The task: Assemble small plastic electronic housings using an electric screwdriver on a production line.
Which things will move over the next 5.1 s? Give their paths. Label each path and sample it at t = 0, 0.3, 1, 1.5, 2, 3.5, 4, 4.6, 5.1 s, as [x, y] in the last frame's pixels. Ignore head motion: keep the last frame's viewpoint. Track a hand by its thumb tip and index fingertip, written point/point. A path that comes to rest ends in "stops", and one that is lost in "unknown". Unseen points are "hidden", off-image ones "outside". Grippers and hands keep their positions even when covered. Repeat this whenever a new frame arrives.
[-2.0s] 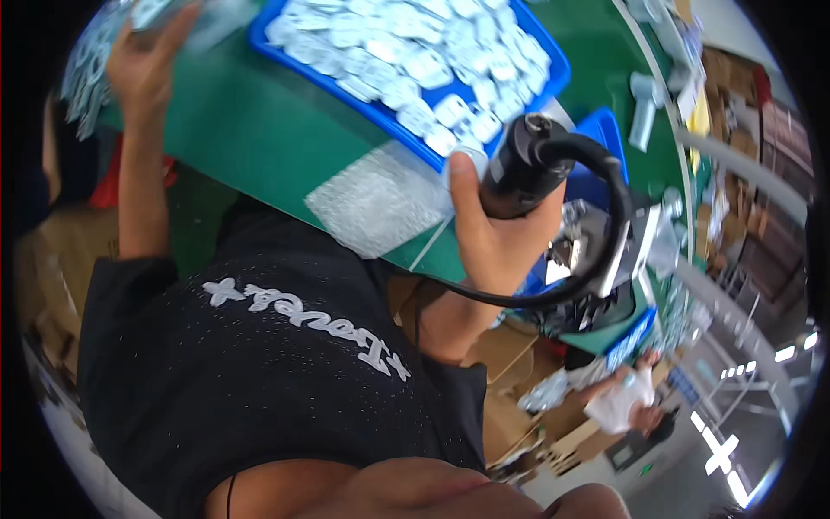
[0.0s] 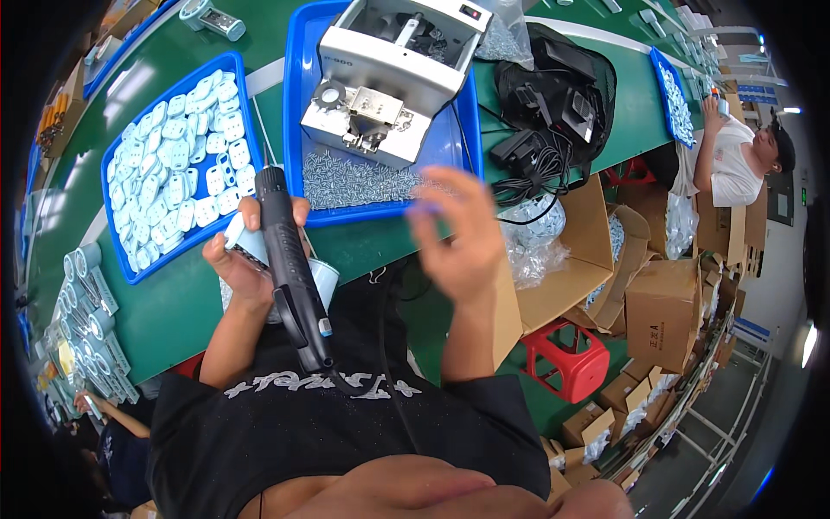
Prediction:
black electric screwdriver: [290, 266] [278, 261] [212, 282] [177, 285] [169, 288] [171, 282] [183, 292] [218, 258] [331, 216]
light blue plastic housing: [270, 257] [257, 251] [183, 282] [163, 297] [161, 307] [162, 295] [166, 298] [203, 264] [297, 225]
black tweezers: hidden hidden [563, 139] [442, 202] [426, 188] [430, 184] [451, 182] [449, 180] [434, 186]
left hand: [214, 237]/[254, 223] [206, 222]/[247, 211] [148, 289]/[189, 261] [145, 319]/[164, 296] [144, 323]/[174, 308] [146, 310]/[169, 283] [146, 310]/[169, 286] [176, 271]/[240, 245] [277, 194]/[338, 192]
right hand: [419, 213]/[420, 195] [505, 134]/[505, 108] [551, 153]/[557, 132] [418, 192]/[412, 197] [411, 193]/[405, 197] [411, 179]/[408, 203] [428, 172]/[438, 197] [421, 172]/[431, 194] [405, 187]/[425, 190]

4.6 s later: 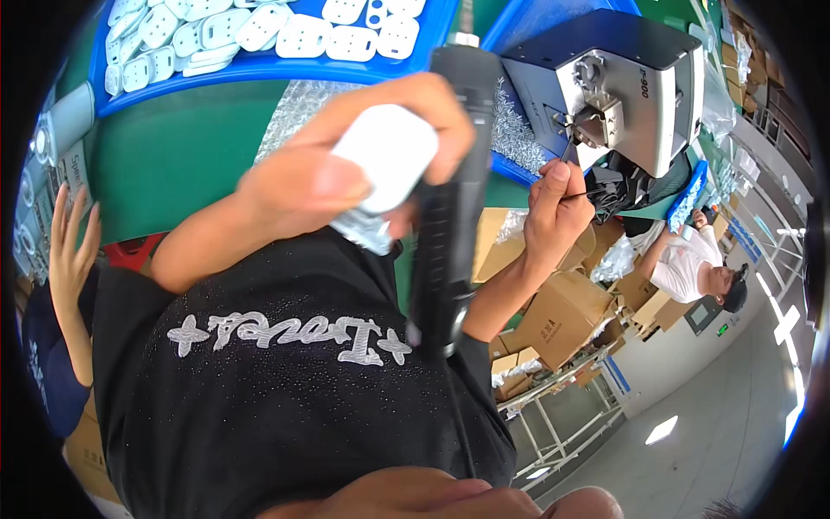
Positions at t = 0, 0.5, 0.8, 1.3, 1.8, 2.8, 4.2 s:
black electric screwdriver: [451, 201] [539, 193] [539, 193] [538, 187] [529, 184] [543, 192] [655, 290]
light blue plastic housing: [379, 175] [496, 172] [495, 169] [489, 166] [481, 161] [494, 176] [447, 214]
black tweezers: [575, 184] [559, 177] [551, 173] [555, 184] [560, 188] [624, 185] hidden
left hand: [340, 184]/[442, 169] [537, 150]/[526, 151] [531, 140]/[525, 146] [511, 128]/[528, 141] [509, 128]/[519, 148] [498, 154]/[519, 164] [459, 279]/[533, 175]
right hand: [561, 161]/[543, 175] [537, 160]/[545, 171] [538, 155]/[534, 177] [535, 158]/[524, 177] [545, 157]/[521, 169] [615, 182]/[623, 183] [643, 380]/[712, 304]

